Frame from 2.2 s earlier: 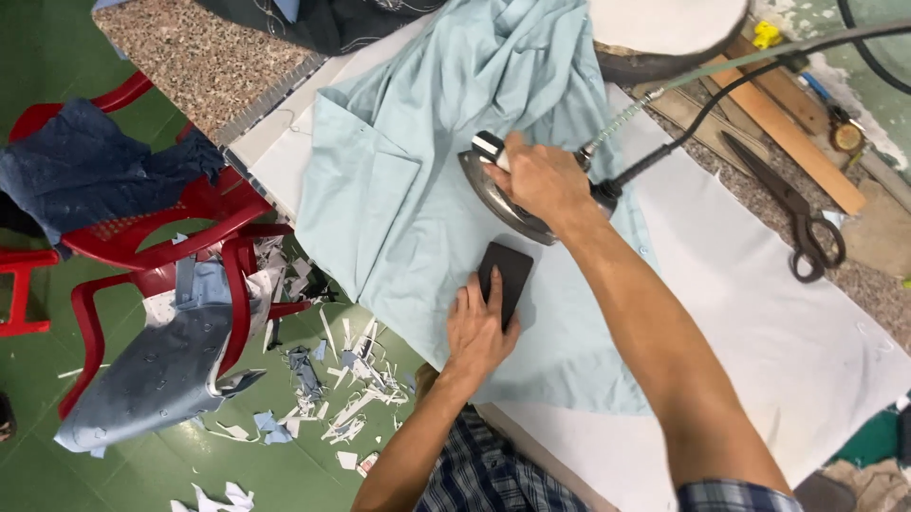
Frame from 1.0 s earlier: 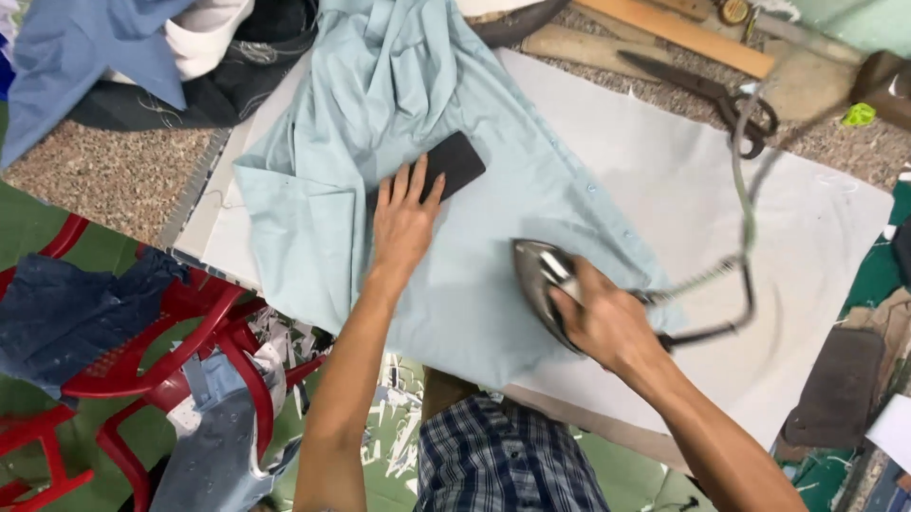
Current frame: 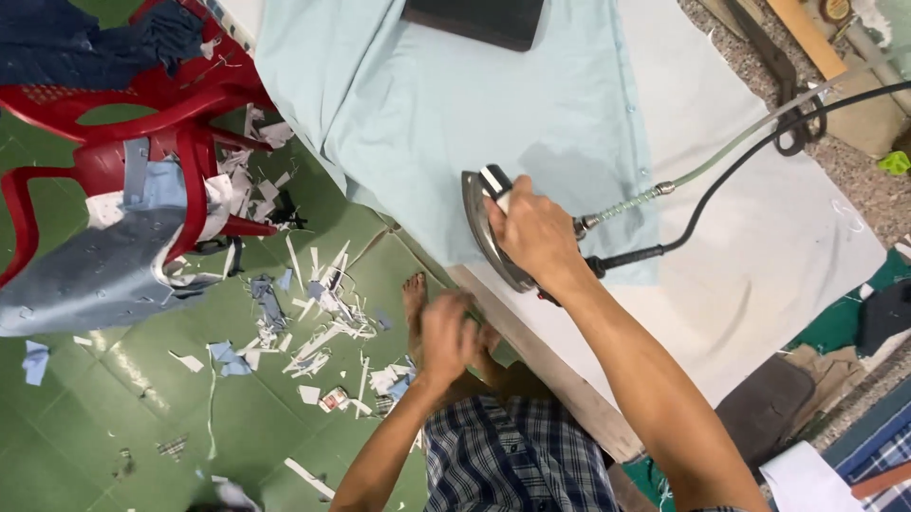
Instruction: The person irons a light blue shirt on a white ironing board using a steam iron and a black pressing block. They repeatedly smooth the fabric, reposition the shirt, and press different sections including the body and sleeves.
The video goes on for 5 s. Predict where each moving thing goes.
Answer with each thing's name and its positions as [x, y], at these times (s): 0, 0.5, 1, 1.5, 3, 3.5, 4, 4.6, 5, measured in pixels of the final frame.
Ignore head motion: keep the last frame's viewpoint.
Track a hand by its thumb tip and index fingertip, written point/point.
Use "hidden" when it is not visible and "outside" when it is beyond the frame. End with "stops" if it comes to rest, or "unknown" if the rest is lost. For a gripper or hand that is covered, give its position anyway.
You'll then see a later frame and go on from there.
steam iron: [515, 235] [526, 268] [505, 243] [480, 238] [527, 273] [521, 280] [626, 376] [661, 364] [653, 363]
black pressing block: [473, 17] [473, 17] [473, 17] [473, 17] [473, 17] [496, 29] [503, 252] [503, 218] [488, 118]
light blue shirt: [463, 114] [457, 130] [470, 141] [467, 141] [497, 43] stops
left hand: [475, 316]/[467, 295] [409, 254]/[415, 257] [427, 242]/[432, 245] [434, 236]/[436, 237] [439, 117]/[439, 102] [473, 73]/[505, 19] [460, 268]/[516, 269] [458, 225]/[518, 228] [446, 122]/[510, 119]
right hand: [487, 204]/[515, 211] [504, 253]/[535, 254] [473, 246]/[506, 239] [449, 217]/[481, 218] [466, 270]/[495, 273] [480, 277]/[494, 270] [636, 345]/[660, 375] [611, 379]/[683, 387] [679, 350]/[683, 364]

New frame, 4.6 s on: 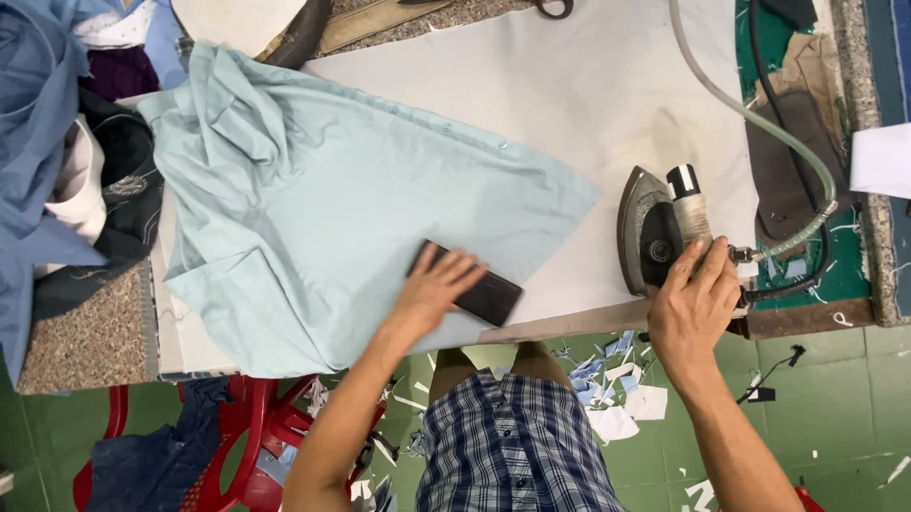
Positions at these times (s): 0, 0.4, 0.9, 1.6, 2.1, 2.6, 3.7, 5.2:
steam iron: [672, 239] [668, 242] [444, 259] [465, 282] [480, 282] [492, 284] [597, 208] [648, 109]
black pressing block: [467, 283] [386, 247] [335, 184] [384, 245] [397, 243] [391, 236] [508, 251] [586, 201]
left hand: [454, 311]/[484, 271] [374, 270]/[400, 226] [332, 208]/[363, 167] [370, 257]/[403, 219] [394, 268]/[421, 228] [394, 268]/[420, 227] [519, 294]/[523, 255] [589, 245]/[586, 205]
right hand: [658, 281]/[701, 242] [670, 218]/[688, 217] [413, 244]/[443, 224] [447, 246]/[464, 262] [468, 252]/[487, 268] [484, 247]/[502, 264] [598, 166]/[625, 186] [658, 151]/[688, 84]

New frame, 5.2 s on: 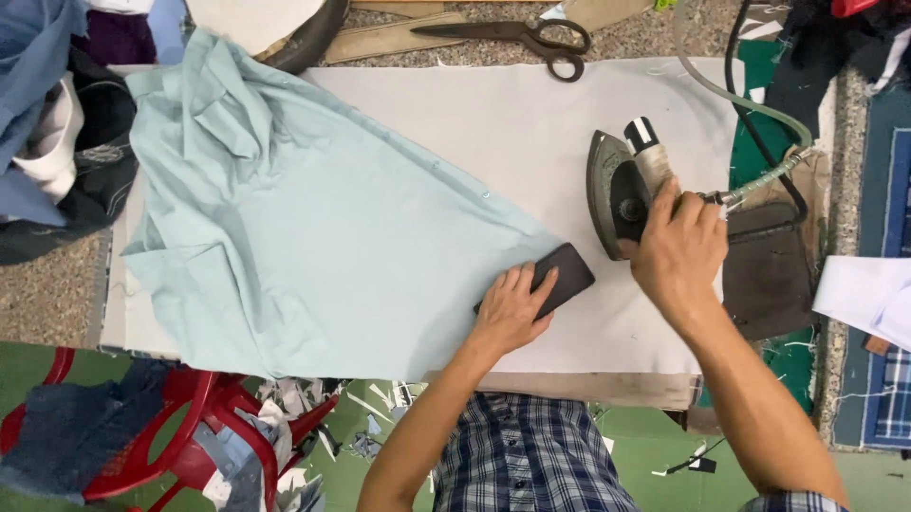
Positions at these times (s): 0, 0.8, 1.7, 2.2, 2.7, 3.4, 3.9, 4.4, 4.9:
steam iron: [633, 192] [446, 291] [574, 335] [636, 337] [636, 243] [628, 190] stops
black pressing block: [544, 282] [315, 250] [341, 271] [583, 207] [607, 106] stops
light blue shirt: [313, 228] [313, 228] [313, 228] [313, 228] [313, 228] [320, 249] [319, 182] [349, 240] [330, 452]
left hand: [548, 311]/[553, 273] [329, 261]/[308, 239] [362, 295]/[347, 262] [589, 240]/[592, 210] [469, 330]/[464, 314] [406, 380]/[401, 371] [255, 333]/[235, 310] [295, 339]/[284, 317] [215, 471]/[184, 407]
right hand: [633, 237]/[673, 181] [414, 296]/[427, 259] [551, 325]/[574, 308] [624, 325]/[652, 319] [617, 212]/[654, 213] [495, 228]/[508, 207] [641, 59]/[659, 41] [476, 318]/[436, 274] [549, 293]/[464, 192]

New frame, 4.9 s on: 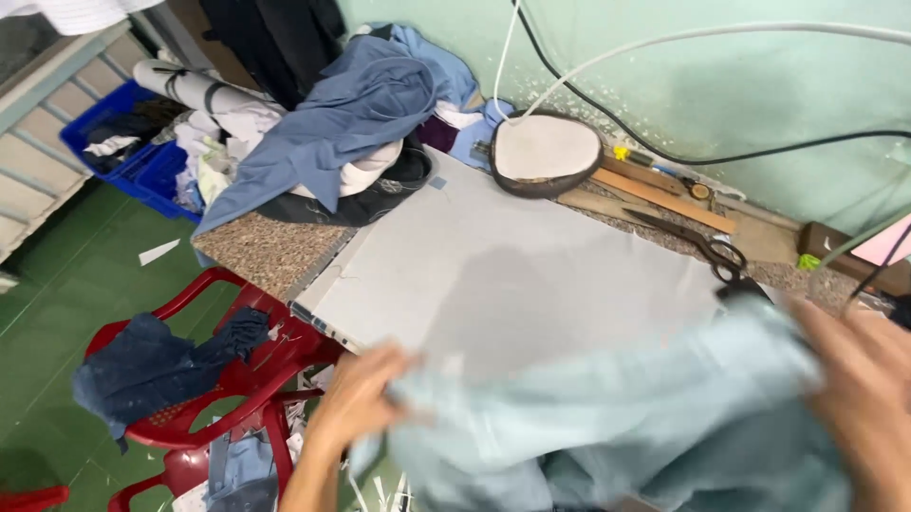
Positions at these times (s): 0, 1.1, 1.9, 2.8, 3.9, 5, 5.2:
steam iron: [764, 372] [764, 372] [764, 372] [764, 372] [751, 367] [748, 456] [746, 446]
black pressing block: [743, 293] [743, 293] [743, 293] [743, 293] [743, 293] [768, 328] [725, 320]
light blue shirt: [612, 420] [554, 278] [549, 286] [553, 283] [541, 281] stops
left hand: [431, 420]/[423, 362] [424, 431]/[432, 424] [495, 318]/[494, 298] [499, 288]/[487, 252] [572, 416]/[548, 372] [742, 349]/[781, 334] [697, 347]/[716, 318]
right hand: [812, 371]/[787, 291] [701, 306]/[695, 318] [492, 288]/[491, 268] [504, 252]/[503, 235] [750, 341]/[778, 348] [747, 439]/[767, 445] [748, 429]/[775, 434]

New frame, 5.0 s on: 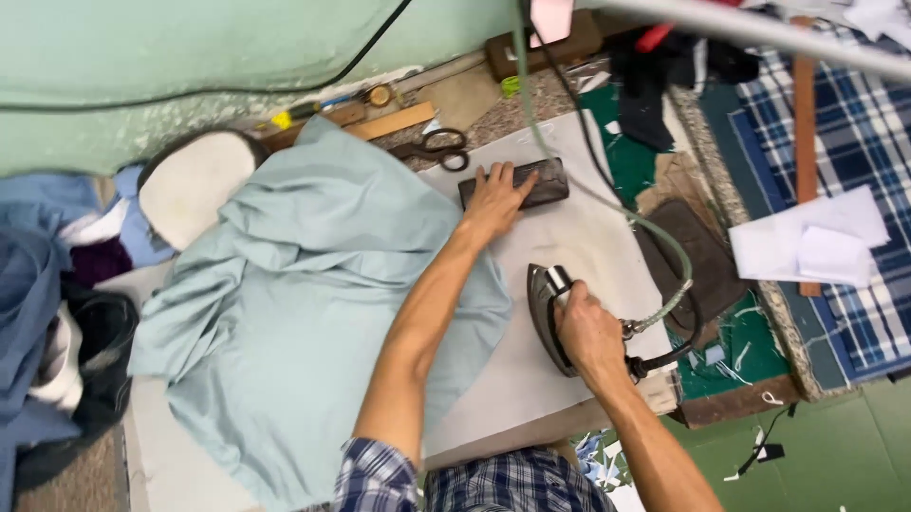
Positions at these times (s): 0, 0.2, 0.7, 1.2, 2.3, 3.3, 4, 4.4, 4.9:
steam iron: [567, 321] [565, 307] [570, 312] [408, 358] [253, 369] [275, 330] [324, 403] [360, 429] [371, 431]
black pressing block: [515, 186] [455, 238] [372, 412] [384, 453] [335, 415] [301, 405] [269, 334] [273, 334] [292, 365]
left hand: [519, 213]/[535, 175] [463, 270]/[457, 232] [371, 409]/[394, 393] [406, 471]/[405, 435] [367, 416]/[335, 407] [336, 406]/[299, 396] [263, 341]/[282, 324] [293, 353]/[277, 324] [301, 385]/[314, 361]
right hand: [555, 310]/[574, 299] [555, 294]/[578, 277] [572, 315]/[588, 270] [385, 354]/[391, 309] [219, 372]/[237, 351] [249, 346]/[263, 316] [284, 421]/[305, 396] [323, 434]/[347, 421] [359, 402]/[384, 416]

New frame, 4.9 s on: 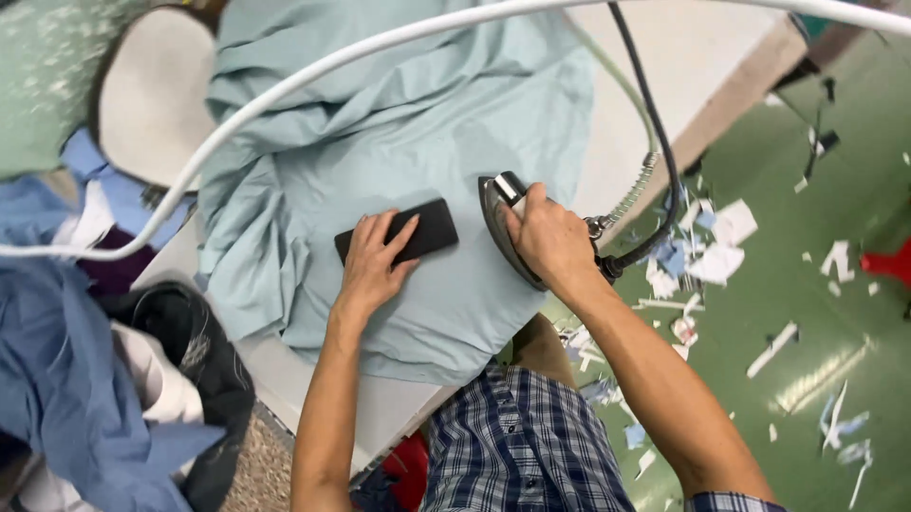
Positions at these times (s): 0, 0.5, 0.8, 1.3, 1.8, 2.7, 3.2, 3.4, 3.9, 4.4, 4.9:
steam iron: [530, 235] [550, 229] [551, 232] [552, 231] [559, 225] outside outside outside stops
black pressing block: [400, 235] [414, 236] [414, 237] [414, 236] [413, 239] [469, 238] [582, 230] [518, 194] [459, 307] [431, 374] [472, 228]
light blue shirt: [391, 178] [391, 178] [391, 178] [391, 178] [391, 178] [391, 178] [391, 178] [391, 178] [406, 179] [369, 164] [378, 140]
left hand: [417, 257]/[419, 218] [434, 263]/[430, 219] [435, 265]/[430, 220] [436, 263]/[431, 219] [429, 265]/[429, 214] [470, 256]/[482, 208] [581, 276]/[608, 203] [522, 212]/[530, 165] [488, 308]/[446, 297] [458, 369]/[416, 382] [501, 235]/[463, 219]
right hand: [502, 211]/[533, 214] [528, 197]/[557, 204] [530, 198]/[557, 204] [527, 201]/[557, 207] [531, 231]/[559, 218] [687, 34]/outside [684, 46]/outside [679, 62]/outside [523, 138]/[512, 91] outside [637, 105]/[643, 78]

